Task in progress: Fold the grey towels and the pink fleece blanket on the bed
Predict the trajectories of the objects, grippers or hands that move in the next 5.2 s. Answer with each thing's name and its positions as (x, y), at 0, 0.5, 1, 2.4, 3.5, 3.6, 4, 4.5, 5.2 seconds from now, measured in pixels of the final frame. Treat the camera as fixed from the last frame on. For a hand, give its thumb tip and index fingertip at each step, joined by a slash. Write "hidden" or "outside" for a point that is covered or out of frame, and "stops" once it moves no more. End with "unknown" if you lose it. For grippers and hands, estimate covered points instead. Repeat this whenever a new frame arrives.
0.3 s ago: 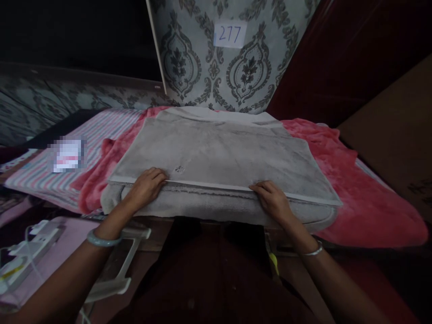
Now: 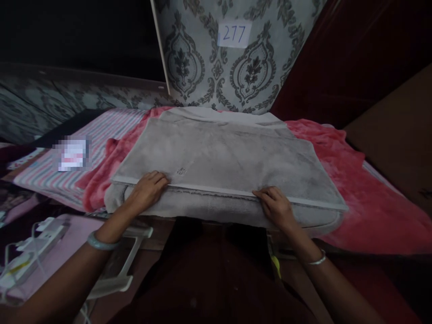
small grey towel: (224, 159) (223, 165) (226, 163) (232, 160) (227, 170) (227, 170) (211, 153) (220, 162) (218, 162)
left hand: (164, 184)/(168, 186) (153, 187)/(156, 186) (133, 184)/(141, 184) (156, 136)/(156, 132) unknown
right hand: (260, 196)/(249, 192) (258, 201)/(250, 198) (258, 200)/(251, 198) (204, 171)/(199, 158) (228, 141)/(229, 135) (228, 141)/(229, 134) (234, 136)/(235, 129) (305, 134)/(306, 136) (306, 135)/(302, 141)

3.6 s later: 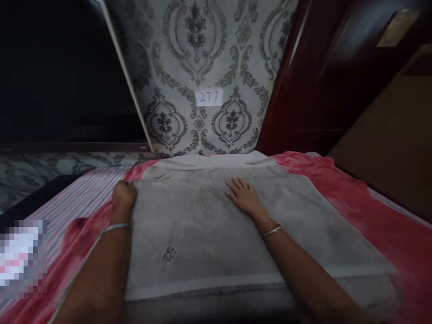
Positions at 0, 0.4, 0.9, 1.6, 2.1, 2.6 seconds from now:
small grey towel: (231, 225) (209, 210) (221, 213) (219, 212) (216, 211) (214, 204)
left hand: (129, 182)/(127, 183) (191, 193)/(195, 183) (190, 193)/(196, 182) (190, 193)/(192, 182) (191, 191)/(192, 181) (193, 189)/(192, 179)
right hand: (226, 192)/(226, 182) (231, 186)/(230, 177) (303, 171)/(304, 171) (304, 171)/(302, 176) (311, 179)/(309, 181) (333, 204)/(332, 203)

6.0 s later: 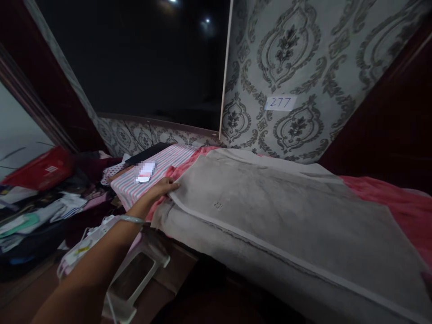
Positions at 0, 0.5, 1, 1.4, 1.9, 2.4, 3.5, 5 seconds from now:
small grey towel: (273, 203) (298, 220) (293, 215) (301, 216) (303, 218) (304, 217) (304, 217) (298, 219)
left hand: (183, 185)/(174, 186) (239, 180)/(240, 179) (261, 225)/(265, 221) (268, 220)/(280, 216) (285, 236)/(294, 236) (281, 223)/(290, 223) (244, 189)/(241, 178) (259, 181)/(260, 173)

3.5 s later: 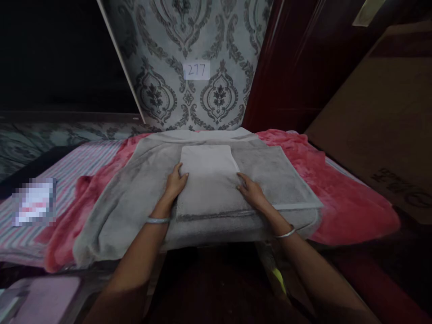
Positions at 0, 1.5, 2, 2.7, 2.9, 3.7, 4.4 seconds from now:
left hand: (187, 175)/(181, 164) (199, 161)/(199, 153) (199, 161)/(199, 153) (184, 154)/(183, 149) (184, 154)/(183, 148) (187, 155)/(182, 149) (187, 189)/(178, 174)
right hand: (237, 187)/(235, 173) (200, 155)/(202, 147) (218, 156)/(221, 150) (226, 158)/(230, 156) (227, 158)/(230, 159) (236, 182)/(240, 172) (236, 183)/(239, 173)

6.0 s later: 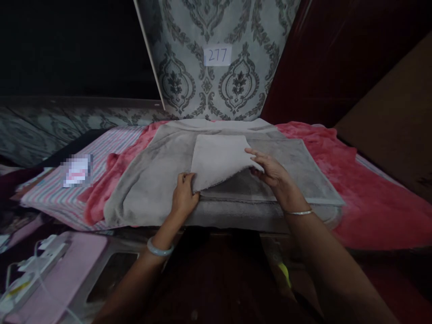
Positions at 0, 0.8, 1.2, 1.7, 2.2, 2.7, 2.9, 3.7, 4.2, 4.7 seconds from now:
small grey towel: (253, 168) (250, 169) (249, 167) (248, 170) (247, 172) (245, 171) (243, 169) (243, 161) (244, 163) (245, 167)
left hand: (195, 191)/(194, 174) (188, 195)/(196, 180) (207, 170)/(212, 160) (224, 161)/(228, 155) (240, 148)/(243, 141) (241, 144)/(241, 137) (238, 149)/(239, 143) (235, 156)/(236, 148) (234, 157)/(237, 150) (218, 135)/(223, 137)
right hand: (249, 159)/(244, 150) (252, 179)/(247, 171) (224, 175)/(223, 160) (222, 181)/(222, 166) (222, 181)/(221, 167) (223, 180)/(222, 166) (223, 180)/(222, 165) (326, 206)/(328, 201) (330, 181)/(333, 186) (325, 172)/(329, 178)

